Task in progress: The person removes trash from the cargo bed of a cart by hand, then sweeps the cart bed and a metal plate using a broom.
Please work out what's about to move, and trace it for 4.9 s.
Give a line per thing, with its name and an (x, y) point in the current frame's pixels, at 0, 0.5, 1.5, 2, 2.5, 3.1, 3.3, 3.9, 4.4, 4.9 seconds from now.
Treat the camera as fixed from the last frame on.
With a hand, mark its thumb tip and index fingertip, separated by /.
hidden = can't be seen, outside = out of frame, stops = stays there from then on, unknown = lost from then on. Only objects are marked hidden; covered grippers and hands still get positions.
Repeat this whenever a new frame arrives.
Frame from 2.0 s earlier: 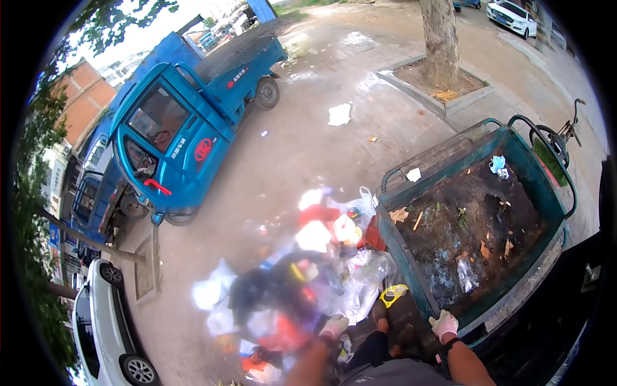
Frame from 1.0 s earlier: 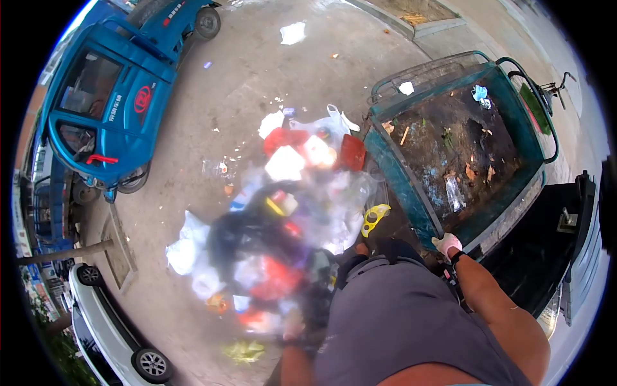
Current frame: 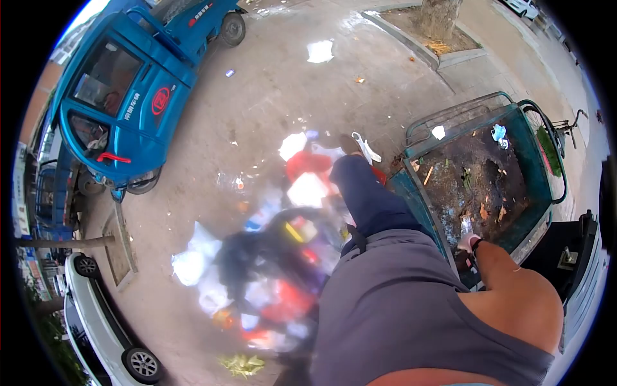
left hand: (297, 318)/(291, 317) (214, 43)/(204, 44) (237, 76)/(237, 83) (235, 32)/(234, 34) (261, 51)/(260, 55) (331, 14)/(330, 17) (358, 11)/(356, 14) (433, 11)/(432, 13) (511, 58)/(511, 61) (551, 129)/(549, 132)
right hand: (462, 244)/(464, 243) (418, 108)/(439, 106) (366, 61)/(370, 66) (338, 32)/(340, 36) (374, 42)/(371, 45) (406, 52)/(406, 57) (397, 62)/(398, 69) (401, 64)/(395, 69) (456, 89)/(451, 94) (440, 76)/(435, 78)

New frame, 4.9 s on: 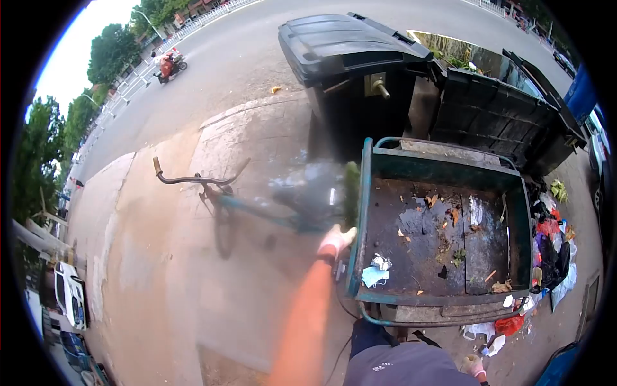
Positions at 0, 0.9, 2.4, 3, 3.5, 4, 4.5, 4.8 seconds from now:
pink broom with green bristles: (351, 198) (298, 187) (434, 234) (433, 258) (450, 255) (467, 241) (467, 237) (478, 232)
light blue face mask: (374, 276) (374, 276) (374, 276) (397, 274) (419, 278) (439, 281) stops
crumpled white wrapper: (382, 262) (382, 262) (382, 262) (420, 263) (497, 252) stops
left hand: (356, 230)/(337, 227) (286, 251)/(281, 249) (371, 233)/(358, 220) stops
right hand: (465, 359)/(466, 358) (449, 265)/(452, 249) (458, 275)/(460, 269) (460, 281)/(461, 278) (478, 280)/(478, 277) (490, 270)/(490, 268) (486, 257)/(486, 259) (499, 258)/(499, 261)

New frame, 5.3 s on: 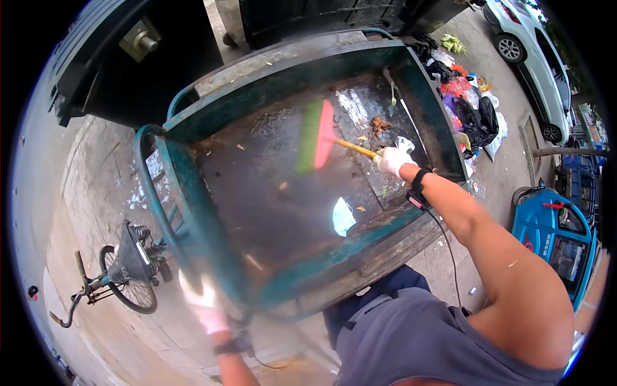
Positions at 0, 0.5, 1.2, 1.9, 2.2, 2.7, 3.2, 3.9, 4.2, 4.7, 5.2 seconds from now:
pink broom with green bristles: (335, 140) (358, 110) (368, 198) (446, 165) (438, 160) (403, 87) (427, 127) (446, 151) (470, 159) (479, 171) (472, 168)
light blue face mask: (342, 216) (342, 216) (352, 220) (387, 174) stops
crumpled white wrapper: (405, 144) (405, 144) (405, 144) (405, 144) (393, 146) (386, 143) stops
large crumpled brown leaf: (428, 182) (428, 182) (428, 182) (428, 182) (428, 182) (428, 182) (428, 182) (407, 182) stops
left hand: (202, 276)/(183, 267) (205, 275)/(187, 265) (204, 274)/(186, 268) (201, 275)/(184, 269) (203, 274)/(186, 268) (202, 275)/(185, 270) (202, 272)/(183, 265) (232, 254)/(216, 248) (432, 208)/(438, 200) (450, 206)/(449, 206) (447, 191)/(449, 180)
right hand: (377, 158)/(380, 160) (406, 138)/(404, 141) (414, 206)/(414, 204) (468, 196)/(468, 190) (468, 197)/(466, 189) (440, 115)/(438, 109) (466, 165)/(461, 155) (473, 201)/(469, 192) (491, 216)/(488, 208) (493, 224)/(490, 217) (491, 220)/(488, 212)

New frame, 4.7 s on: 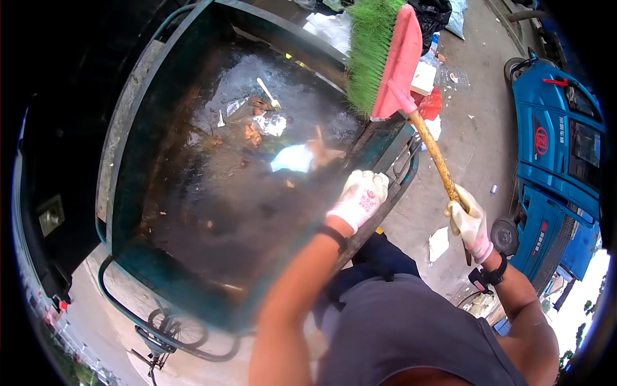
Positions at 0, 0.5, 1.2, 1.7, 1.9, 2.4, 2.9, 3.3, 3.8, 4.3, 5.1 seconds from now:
pink broom with green bristles: (411, 111) (400, 107) (390, 103) (393, 101) (395, 102) (383, 106) (356, 107) (357, 99) (357, 100) (371, 94) (452, 97)
gray metal plate: (268, 114) (268, 114) (268, 114) (268, 114) (268, 114) (268, 114) (265, 117) (260, 117) (259, 121) (249, 131) (235, 176)
light blue face mask: (292, 158) (292, 158) (292, 158) (292, 158) (292, 158) (292, 158) (292, 158) (292, 158) (290, 158) (280, 175) (253, 252)
white paper scrap: (378, 187) (378, 187) hidden hidden hidden (280, 147) (286, 146) (282, 145) (279, 142) (267, 161) (230, 236)
crumpled white wrapper: (271, 124) (271, 124) (271, 124) (271, 124) (271, 124) (271, 124) (271, 124) (272, 124) (266, 122) (252, 139) (200, 208)
large crumpled brown leaf: (325, 154) (325, 154) (325, 154) (325, 154) (325, 154) (325, 154) (325, 154) (319, 152) (316, 153) (311, 173) (317, 256)
white plastic fork: (268, 94) (268, 94) (268, 94) (268, 94) (268, 94) (268, 94) (268, 94) (269, 93) (265, 94) (248, 105) (190, 148)
wooden popsicle stick: (319, 135) (319, 135) (319, 135) (319, 135) (319, 135) (319, 135) (319, 135) (319, 133) (316, 135) (309, 151) (293, 213)
left hand: (375, 189)/(374, 188) (358, 173)/(357, 153) (385, 185)/(387, 175) (385, 187)/(387, 183) (381, 188)/(382, 185) (273, 168)/(271, 162) (283, 173)/(281, 170) (274, 167)/(269, 164) (270, 169)/(270, 164) (262, 189)/(262, 186) (226, 269)/(232, 264)
right hand: (454, 206)/(450, 187) (451, 195)/(447, 176) (441, 189)/(439, 171) (443, 190)/(441, 171) (442, 192)/(440, 173) (432, 187)/(429, 171) (414, 173)/(408, 157) (409, 167)/(404, 151) (408, 167)/(404, 151) (419, 173)/(417, 157) (481, 198)/(479, 177)

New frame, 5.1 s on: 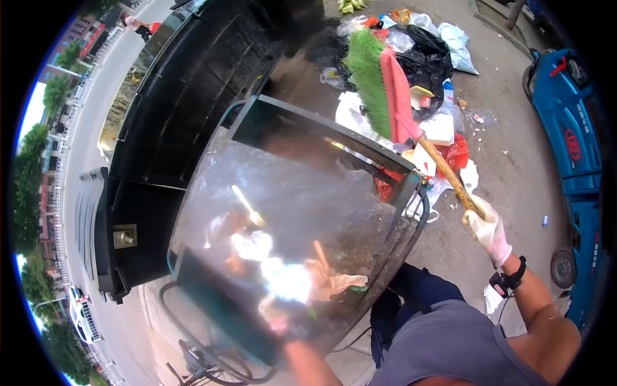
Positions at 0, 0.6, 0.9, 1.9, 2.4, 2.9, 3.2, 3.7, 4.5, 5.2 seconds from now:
pink broom with green bristles: (420, 138) (512, 141) (523, 112) (530, 79) (555, 116) (580, 140) (579, 120) (566, 63) hidden outside
gray metal plate: (280, 227) (296, 283) (320, 269) (358, 142) (445, 95) (499, 78) (503, 55) (500, 21) outside outside
light blue face mask: (289, 283) (306, 330) (337, 322) (378, 222) (455, 167) (502, 113) (507, 77) (498, 28) outside outside
crumpled white wrapper: (252, 245) (256, 310) (283, 309) (323, 185) (442, 85) (501, 56) (504, 35) (495, 3) outside outside
large crumpled brown leaf: (333, 282) (359, 317) (391, 289) (440, 140) (518, 105) (551, 101) (544, 73) (529, 34) outside outside
white plastic fork: (248, 206) (239, 269) (263, 272) (293, 146) (398, 61) (468, 39) (480, 23) outside outside outside
wooden popsicle stick: (320, 254) (331, 292) (355, 274) (398, 133) (489, 87) (531, 82) (528, 60) (516, 25) outside outside
left hand: (267, 294)/(272, 291) (303, 347)/(297, 342) (342, 342)/(325, 342) (388, 259)/(373, 254) (475, 187)/(453, 177) (527, 130)/(518, 120) (528, 88)/(521, 78) (516, 34)/(511, 28) outside outside
right hand: (471, 215)/(467, 197) (533, 219)/(530, 205) (551, 182)/(546, 170) (558, 134)/(553, 126) (568, 164)/(565, 158) (586, 184)/(584, 179) (588, 158)/(586, 153) (580, 93)/(577, 91) unknown

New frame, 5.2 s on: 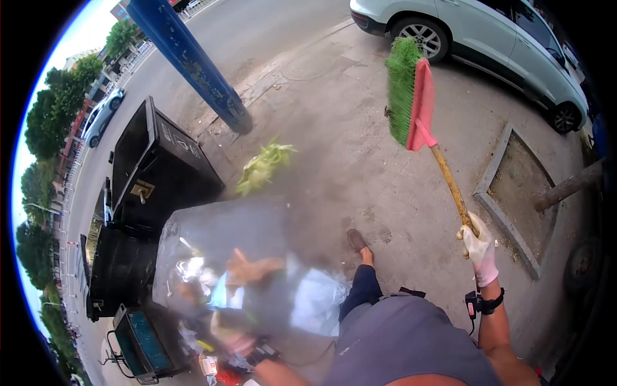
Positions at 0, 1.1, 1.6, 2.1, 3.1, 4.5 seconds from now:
pink broom with green bristles: (433, 146) (228, 50) (174, 74) (144, 90) (112, 144) (116, 169)
gray metal plate: (224, 261) (152, 159) (120, 161) (117, 166) (121, 156) (123, 167)
light blue face mask: (226, 292) (162, 235) (129, 216) (121, 215) (160, 158) (160, 158)
crumpled white wrapper: (192, 269) (128, 169) (104, 170) (99, 172) hidden hidden
large crumpled brown leaf: (251, 269) (164, 157) (125, 155) (120, 163) hidden hidden
white plastic fork: (188, 247) (128, 160) (105, 164) (99, 168) hidden hidden
wooden popsicle stick: (238, 255) (155, 154) (120, 154) (116, 161) (129, 147) (131, 153)
left hand: (225, 313)/(220, 306) (152, 180)/(148, 183) (119, 177)/(115, 179) (107, 177)/(107, 181) (113, 161)/(114, 162) (120, 173)/(120, 174)
right hand: (467, 229)/(465, 213) (264, 49)/(261, 50) (197, 69)/(197, 69) (162, 83)/(162, 85) (130, 119)/(128, 123) (125, 146)/(125, 149)

